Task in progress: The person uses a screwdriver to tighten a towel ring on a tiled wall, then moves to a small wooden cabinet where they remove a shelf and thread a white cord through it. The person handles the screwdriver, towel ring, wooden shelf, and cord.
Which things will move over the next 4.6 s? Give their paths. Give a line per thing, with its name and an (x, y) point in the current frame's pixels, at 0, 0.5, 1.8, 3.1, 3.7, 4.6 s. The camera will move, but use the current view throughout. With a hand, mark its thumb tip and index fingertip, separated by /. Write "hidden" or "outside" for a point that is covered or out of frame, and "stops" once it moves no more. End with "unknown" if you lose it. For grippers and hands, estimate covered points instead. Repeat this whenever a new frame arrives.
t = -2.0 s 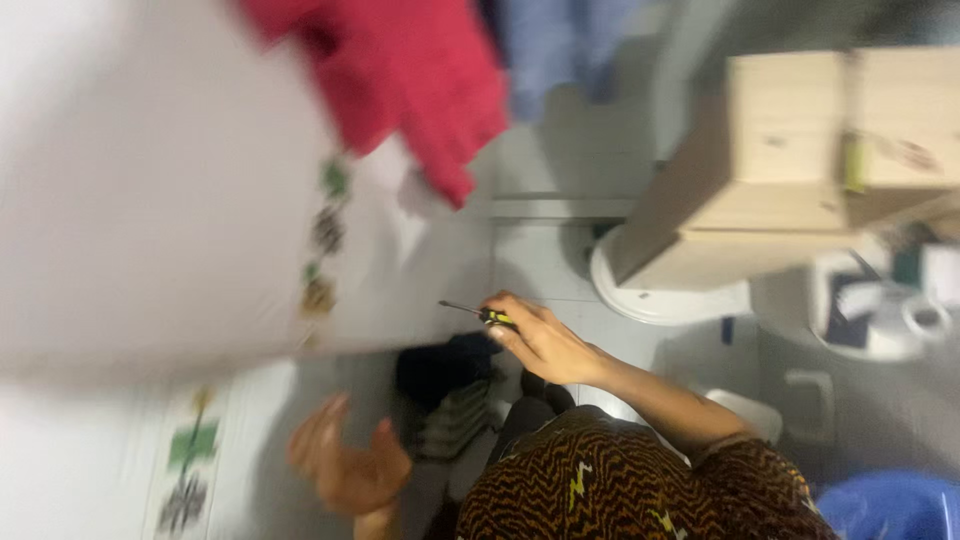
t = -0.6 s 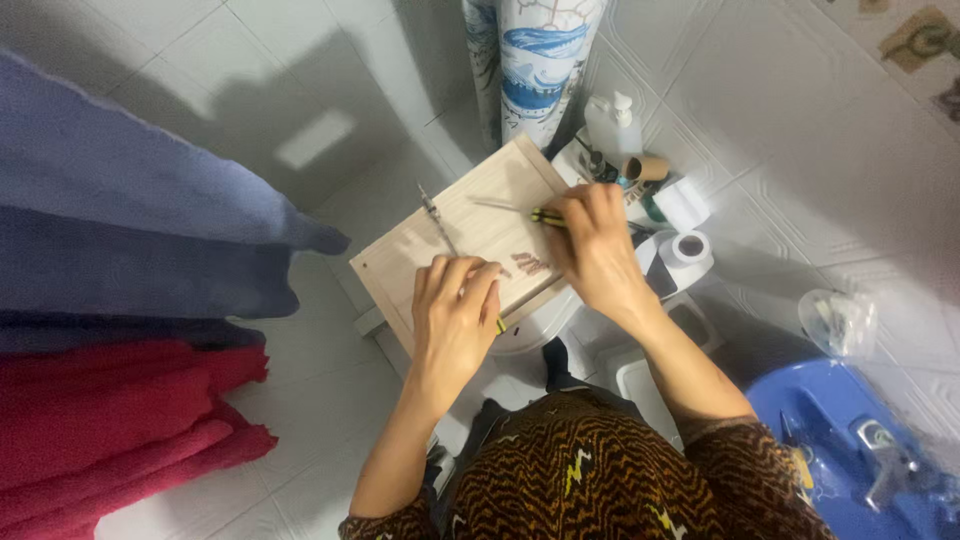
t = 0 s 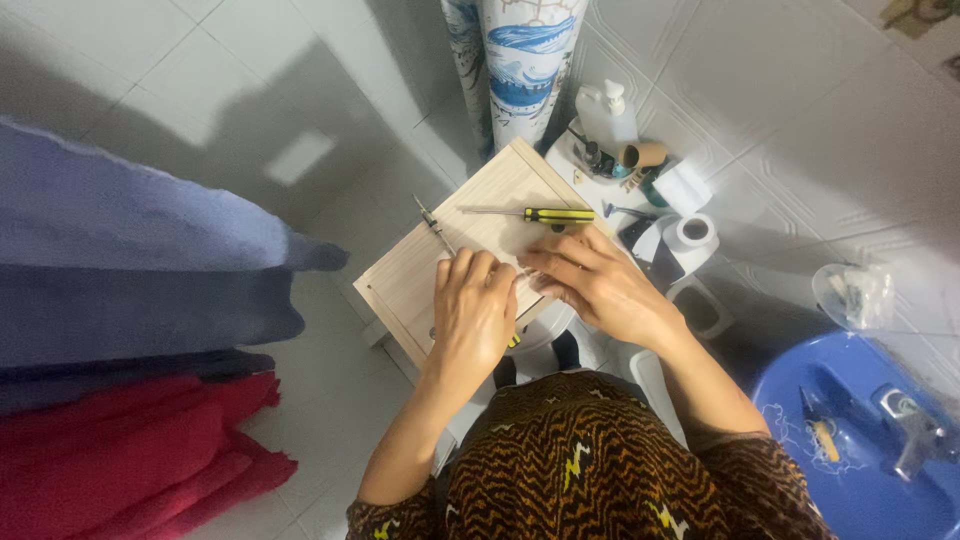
bunch of small brown wall plugs: (528, 273) (531, 278) (600, 372) hidden hidden hidden
white trash bin lid: (655, 393) (655, 393) (655, 393) (655, 393) (674, 392) (689, 391)
left hand: (513, 285)/(510, 276) (514, 281)/(510, 282) (586, 385)/(595, 371) (635, 370)/(628, 355) (639, 366)/(630, 352) (652, 410)/(647, 385)
right hand: (544, 295)/(527, 263) (544, 291)/(537, 273) (598, 384)/(587, 366) (661, 391)/(653, 381) (636, 389)/(631, 384) (625, 387)/(620, 387)

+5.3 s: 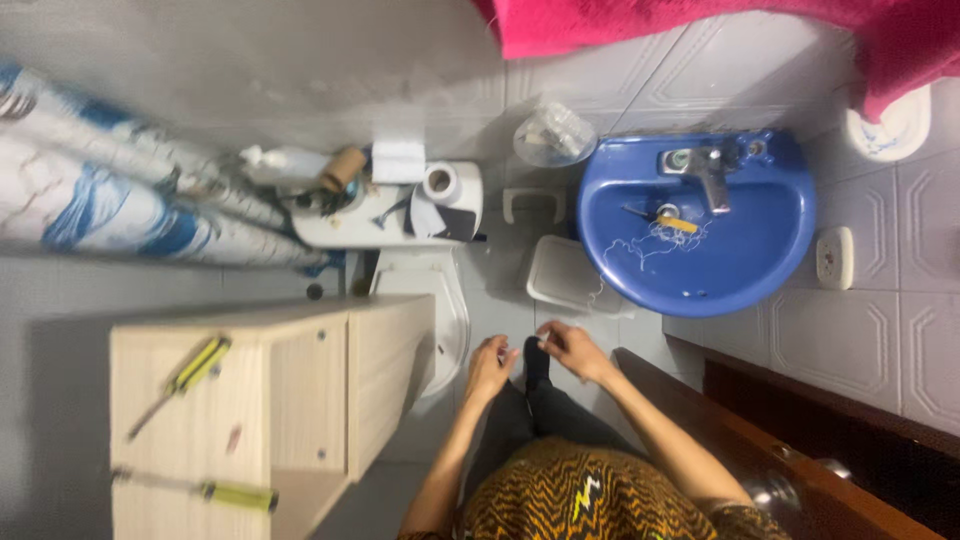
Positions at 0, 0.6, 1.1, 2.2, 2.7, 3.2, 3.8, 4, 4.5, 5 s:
yellow and black screwdriver: (178, 384) (178, 384) (178, 384) (178, 384) (178, 384) (178, 384) (178, 384) (178, 384) (178, 384) (198, 404)
small brown wall plug: (234, 440) (234, 440) (230, 441) (525, 306) hidden hidden hidden hidden hidden hidden
white trash bin lid: (578, 276) (578, 276) (578, 276) (578, 276) (583, 280) (597, 281) (582, 277) stops
left hand: (516, 351)/(506, 337) (435, 497)/(415, 480) outside (530, 310)/(522, 305) (543, 295)/(528, 281) (569, 304)/(548, 292) (553, 321)/(533, 302) (517, 317)/(495, 305) (446, 483)/(432, 453) (253, 529)/(225, 517)
right hand: (541, 345)/(542, 336) (438, 406)/(424, 386) (244, 444)/(218, 435) (534, 308)/(525, 297) (540, 314)/(535, 308) (557, 300)/(541, 297) (527, 342)/(524, 338) (509, 331)/(511, 322) (325, 407)/(290, 393) (223, 405)/(219, 387)

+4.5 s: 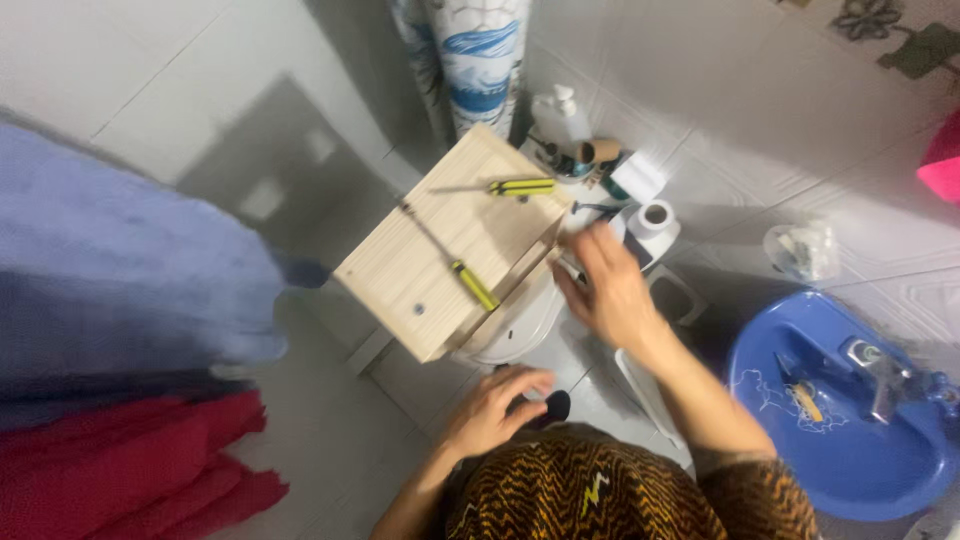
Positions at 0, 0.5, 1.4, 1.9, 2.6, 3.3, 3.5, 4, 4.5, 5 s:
yellow and black screwdriver: (495, 187) (499, 195) (622, 240) (644, 244) (656, 211) stops
yellow and black screwdriver: (454, 264) (454, 264) (617, 239) (642, 246) (650, 214) stops
left hand: (541, 409)/(544, 380) (434, 308)/(425, 284) (439, 290)/(415, 253) (435, 297)/(408, 258) (499, 282)/(448, 245) (503, 277)/(450, 241) (502, 277)/(449, 241) (502, 278)/(453, 241) stops
right hand: (558, 272)/(559, 240) (506, 210)/(512, 197) (616, 249)/(640, 238) (637, 253)/(658, 249) (651, 221)/(665, 216) (653, 217)/(661, 206) (648, 215)/(657, 204) (651, 218)/(663, 205) (654, 207)/(667, 196) (597, 213)/(597, 194)

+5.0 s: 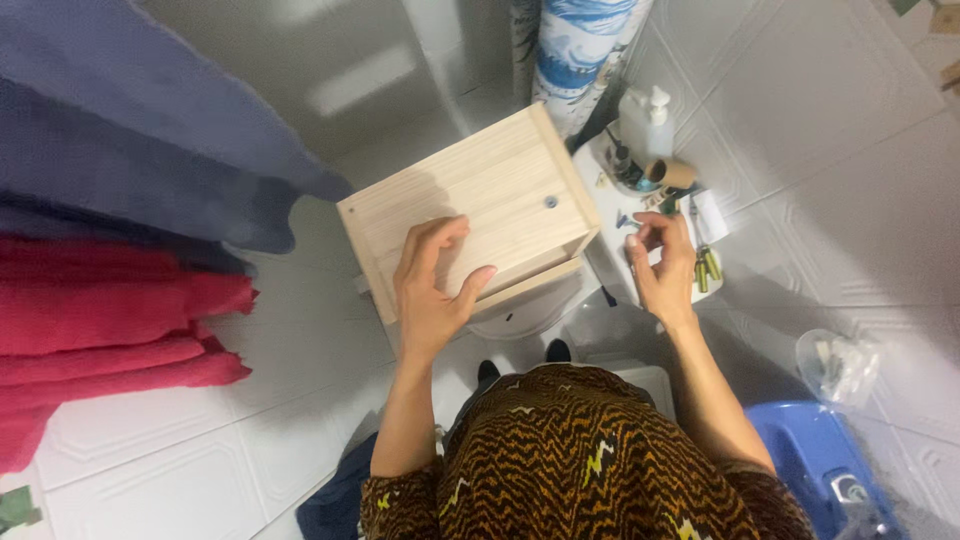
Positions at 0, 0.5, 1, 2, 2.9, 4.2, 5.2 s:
light wood cabinet door: (528, 287) (528, 287) (517, 294) (549, 326) (572, 335) (605, 330) (605, 330)
left hand: (495, 269)/(461, 223) (443, 220)/(379, 168) (455, 233)/(398, 175) (453, 226)/(399, 171) (451, 227)/(397, 170) (451, 222)/(399, 168) (449, 234)/(398, 172)
right hand: (631, 240)/(639, 221) (544, 293)/(558, 273) (467, 324)/(475, 309) (517, 376)/(536, 379) (570, 396)/(587, 389) (541, 390)/(550, 383) (489, 282)/(478, 289)

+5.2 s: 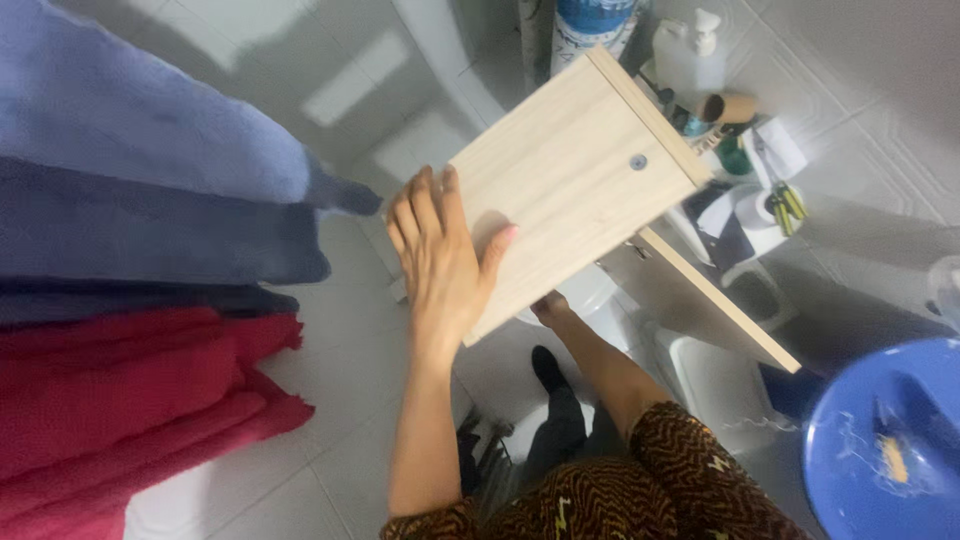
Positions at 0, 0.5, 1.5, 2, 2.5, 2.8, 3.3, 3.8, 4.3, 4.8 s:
narrow wooden shelf board: hidden hidden (585, 340) (613, 348) (591, 341) (569, 349) (569, 354) (553, 324) (560, 318) (560, 318)
left hand: (517, 229)/(446, 170) (519, 236)/(448, 172) (495, 207)/(427, 159) (485, 354)/(483, 351) (582, 346)/(576, 340) (562, 349)/(558, 343) (534, 341)/(517, 328) (480, 342)/(471, 356) (485, 340)/(484, 341) (486, 341)/(481, 344)
right hand: (537, 268)/(526, 277) (535, 249)/(519, 251) (632, 368)/(641, 346) (682, 393)/(668, 374) (641, 407)/(641, 382) (633, 374)/(628, 355) (600, 345)/(604, 350) (584, 312)/(589, 322) (589, 303)/(581, 312) (587, 300)/(581, 307)

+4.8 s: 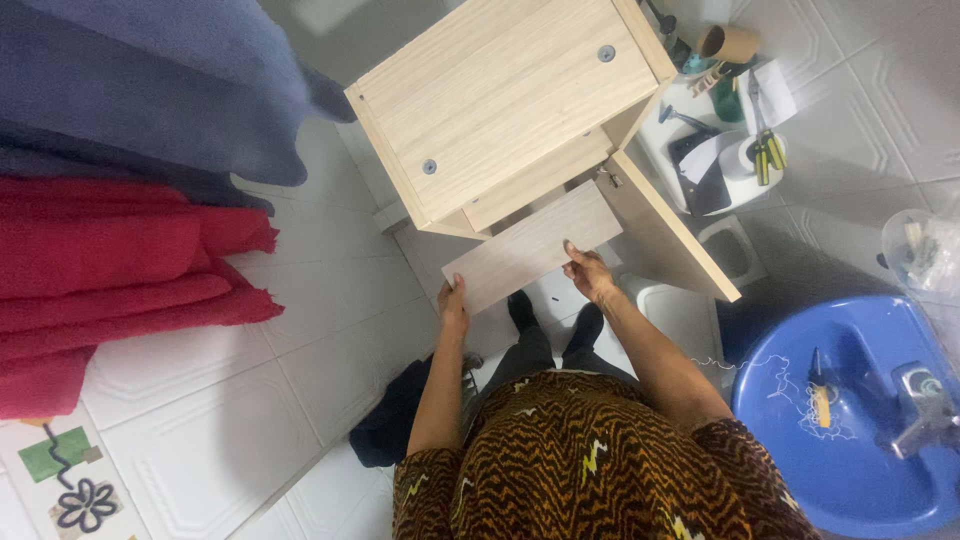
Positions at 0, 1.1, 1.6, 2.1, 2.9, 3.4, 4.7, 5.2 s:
narrow wooden shelf board: (533, 249) (528, 269) (537, 272) (557, 295) (559, 340) (572, 315) (533, 291) (536, 286)
left hand: (459, 266)/(456, 271) (447, 285)/(433, 277) (445, 312)/(432, 303) (457, 371)/(435, 371) (430, 397)/(376, 387) (456, 362)/(424, 338) (437, 314)/(441, 318) (438, 309)/(446, 310)
right hand: (559, 229)/(553, 237) (569, 263)/(568, 273) (594, 277)/(586, 278) (613, 284)/(585, 266) (617, 336)/(562, 259) (607, 342)/(591, 275) (602, 297)/(593, 314) (605, 290)/(600, 305)

